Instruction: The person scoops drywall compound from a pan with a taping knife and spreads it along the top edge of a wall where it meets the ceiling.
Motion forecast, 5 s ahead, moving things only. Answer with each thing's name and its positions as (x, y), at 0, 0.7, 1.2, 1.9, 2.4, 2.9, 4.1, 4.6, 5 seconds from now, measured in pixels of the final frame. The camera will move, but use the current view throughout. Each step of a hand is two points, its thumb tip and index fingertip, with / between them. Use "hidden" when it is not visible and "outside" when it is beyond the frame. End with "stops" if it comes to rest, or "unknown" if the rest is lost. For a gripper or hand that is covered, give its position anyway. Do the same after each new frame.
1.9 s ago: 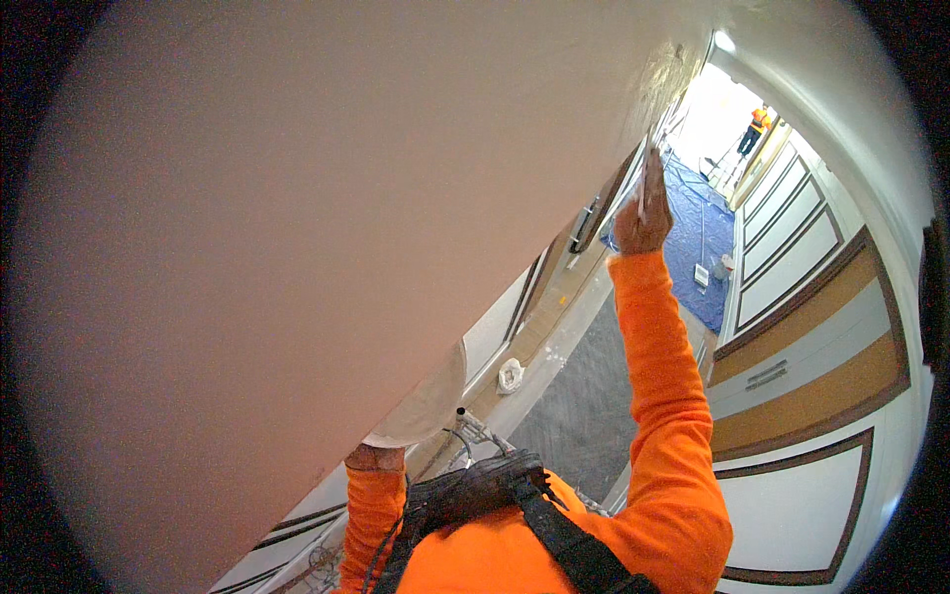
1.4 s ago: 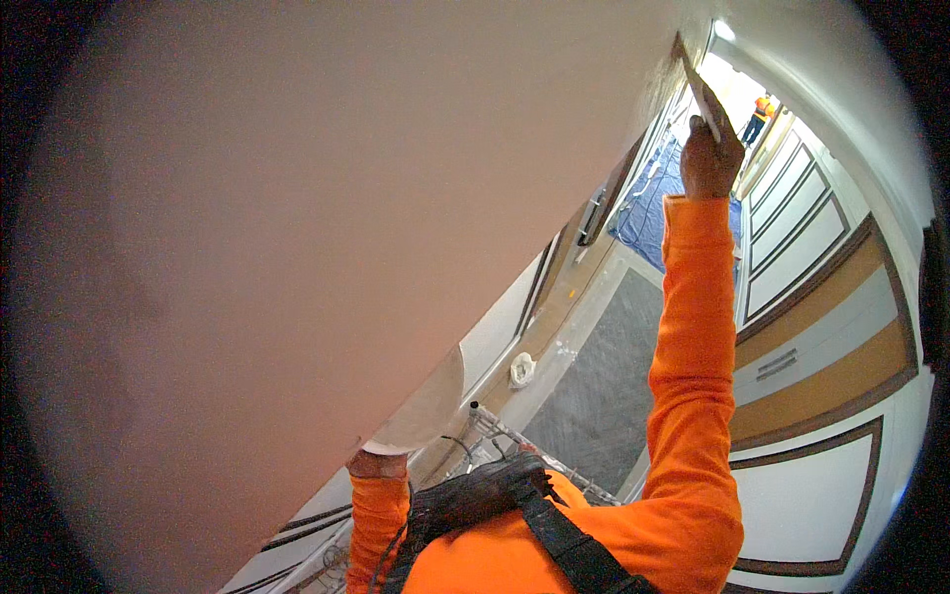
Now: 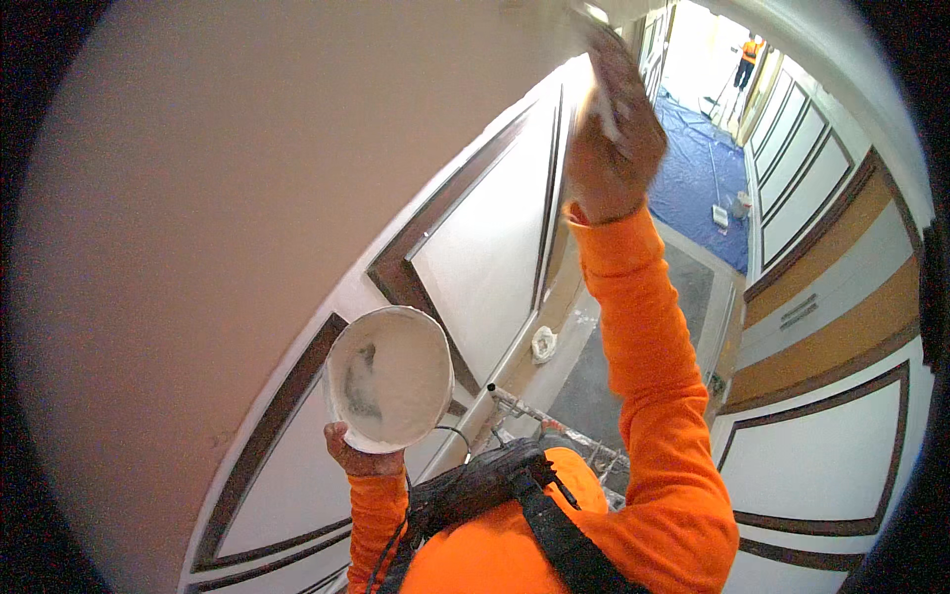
round pan of drywall compound: (389, 377) (416, 362) (413, 367) (410, 375) (379, 384) (358, 396) (379, 380) (378, 386) (376, 395)
reddish taping knife: (597, 62) (485, 131) (593, 15) (630, 79) (462, 265) (564, 99) (644, 43) (544, 135) (436, 269)
left hand: (341, 426)/(350, 380) (375, 420)/(372, 367) unknown
right hand: (598, 89)/(584, 44) (492, 197)/(489, 163) (603, 53)/outside (618, 105)/(627, 84) (475, 288)/(480, 253) (577, 125)/(576, 102) (633, 60)/(632, 60) (568, 163)/(552, 135) (464, 277)/(442, 244)

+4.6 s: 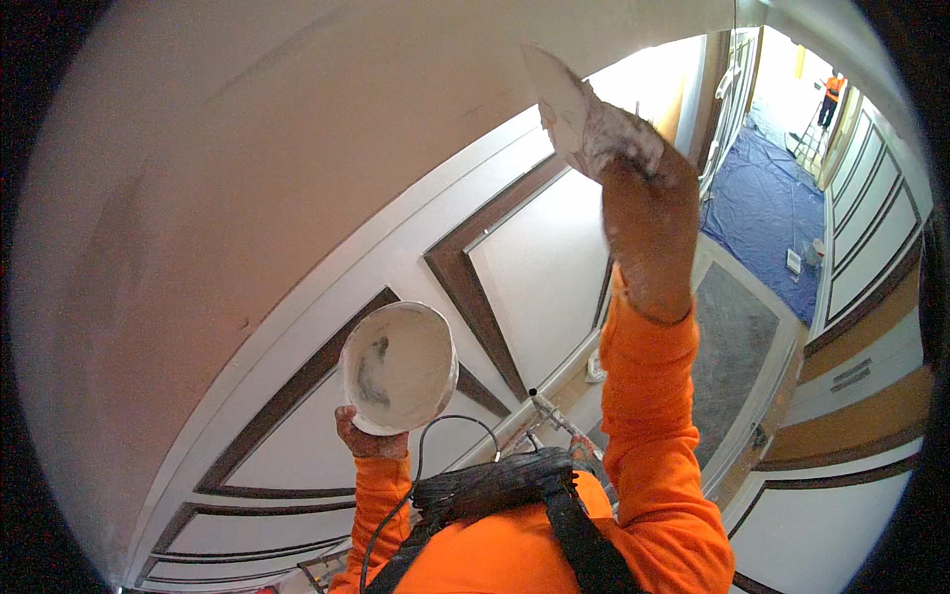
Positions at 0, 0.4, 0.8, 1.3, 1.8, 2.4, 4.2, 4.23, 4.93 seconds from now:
round pan of drywall compound: (399, 367) (397, 376) (393, 378) (396, 377) (389, 385) (397, 378) (413, 390) (415, 389) (404, 356)
reddish taping knife: (579, 116) (447, 245) (509, 203) (360, 248) (643, 140) (468, 136) (623, 47) (617, 49) (567, 204)
left hand: (341, 409)/(362, 366) (348, 412)/(364, 374) (350, 413)/(362, 375) (349, 414)/(364, 376) (343, 424)/(357, 384) (341, 414)/(364, 374) (343, 393)/(363, 360) (343, 391)/(364, 359) (337, 377)/(358, 339)
right hand: (604, 148)/(589, 117) (477, 258)/(452, 218) (505, 231)/(512, 195) (426, 266)/(402, 212) (624, 162)/(619, 118) (476, 242)/(475, 125) (619, 90)/(614, 63) (608, 100)/(605, 65) (542, 244)/(555, 164)

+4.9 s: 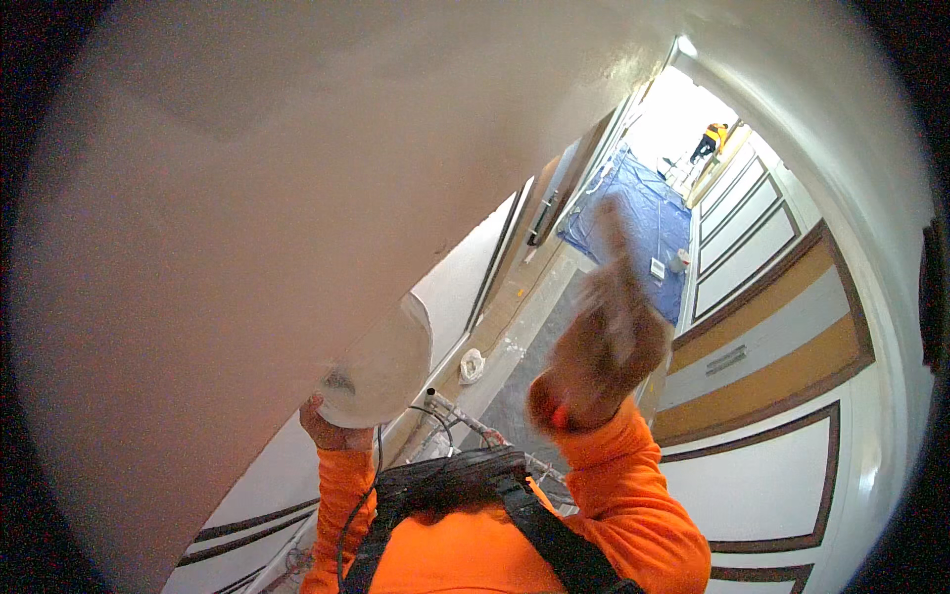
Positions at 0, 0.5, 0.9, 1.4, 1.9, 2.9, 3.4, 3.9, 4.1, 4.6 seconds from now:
round pan of drywall compound: (378, 368) (373, 392) (375, 358) (347, 362) (352, 352) (366, 335) (359, 351) (380, 342) (386, 340) (409, 332)
reddish taping knife: (615, 245) (657, 98) (646, 157) (650, 137) (683, 132) (648, 65) (650, 102) (675, 121) (690, 33) (695, 66)
left hand: (311, 397)/(323, 354) (295, 411)/(308, 372) (294, 387)/(313, 345) (269, 398)/(284, 350) (276, 384)/(291, 337) (293, 385)/(311, 329) (284, 408)/(301, 350) (317, 391)/(328, 338) (326, 392)/(335, 340) (360, 385)/(366, 337)
right hand: (589, 268)/(612, 219) (665, 127)/(659, 95) (653, 216)/(653, 129) (650, 140)/(657, 108) (674, 124)/(678, 104) (666, 145)/(663, 45) (663, 115)/(670, 78) (692, 128)/(686, 104) (709, 73)/(697, 46) (705, 93)/(697, 67)

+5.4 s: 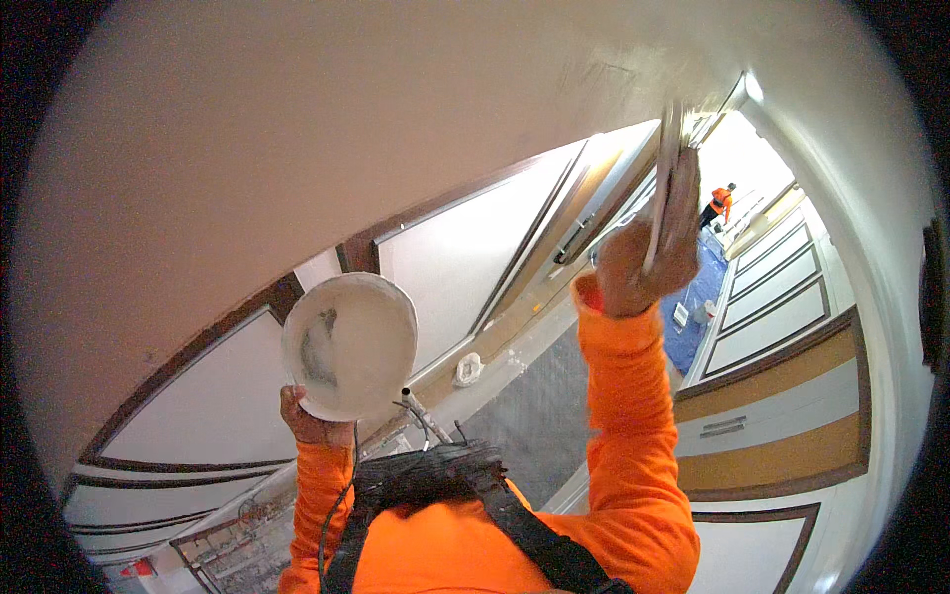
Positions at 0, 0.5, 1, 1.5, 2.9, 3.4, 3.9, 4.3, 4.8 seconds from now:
round pan of drywall compound: (349, 346) (365, 333) (376, 324) (369, 330) (327, 390) (268, 442) (240, 460) (223, 468) (205, 473)
reddish taping knife: (668, 171) (676, 111) (647, 100) (635, 111) (473, 318) (362, 438) (342, 435) (275, 471) (258, 429)
left hand: (300, 391)/(313, 345) (316, 380)/(325, 333) (323, 372)/(331, 327) (314, 375)/(326, 329) (292, 446)/(290, 403) (234, 480)/(239, 430) (211, 496)/(215, 454) (205, 505)/(205, 462) (193, 509)/(185, 463)
right hand: (630, 191)/(638, 152) (674, 168)/(671, 126) (664, 151)/(646, 106) (630, 172)/(616, 137) (482, 338)/(463, 313) (376, 453)/(362, 443) (367, 459)/(365, 418) (299, 488)/(275, 474) (282, 440)/(256, 422)

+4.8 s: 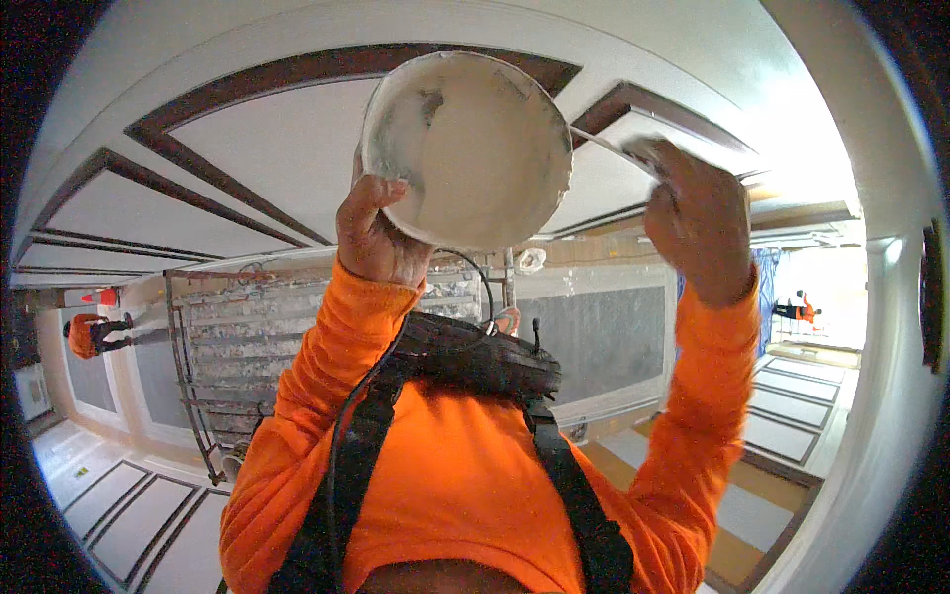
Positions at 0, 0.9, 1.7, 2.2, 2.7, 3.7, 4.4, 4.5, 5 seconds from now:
round pan of drywall compound: (466, 150) (446, 167) (470, 171) (448, 183) (458, 195) (504, 221) (519, 221) (525, 224) (548, 193)
reddish taping knife: (620, 153) (507, 220) (630, 197) (565, 211) (558, 244) (633, 217) (647, 191) (653, 195) (683, 194)
left hand: (390, 186)/(413, 126) (387, 190)/(419, 151) (396, 204)/(426, 154) (395, 217)/(408, 156) (399, 225)/(416, 164) (454, 232)/(476, 205) (471, 233)/(493, 212) (480, 231)/(500, 212) (497, 196)/(521, 172)
right hand: (653, 182)/(632, 146) (514, 254)/(512, 231) (684, 195)/(648, 167) (609, 224)/(576, 205) (609, 237)/(575, 229) (650, 234)/(653, 210) (669, 217)/(672, 189) (675, 224)/(677, 194) (694, 218)/(704, 194)

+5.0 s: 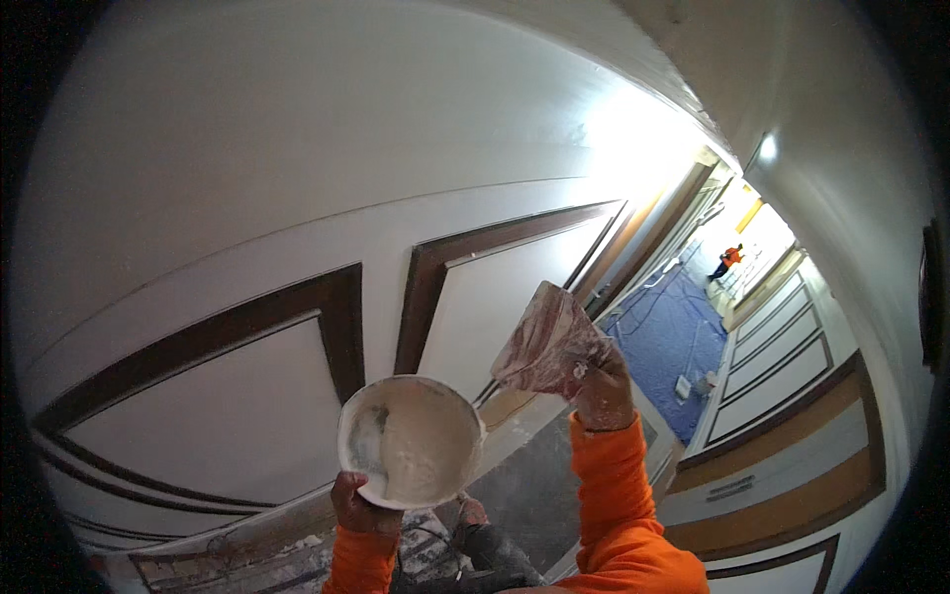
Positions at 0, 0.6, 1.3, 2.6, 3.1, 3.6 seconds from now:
round pan of drywall compound: (410, 441) (402, 504) (313, 513) (395, 293) (478, 211) (226, 351)
reddish taping knife: (549, 347) (450, 509) (326, 508) (644, 180) (720, 147) (652, 113)
left hand: (360, 480)/(372, 431) (354, 558)/(337, 471) (298, 569)/(256, 479) (257, 341)/(320, 265) (307, 217)/(376, 147) (124, 477)/(140, 372)
right hand: (577, 366)/(572, 328) (524, 485)/(486, 475) (322, 516)/(285, 499) (698, 240)/(676, 195) (781, 237)/(769, 206) (659, 145)/(643, 140)

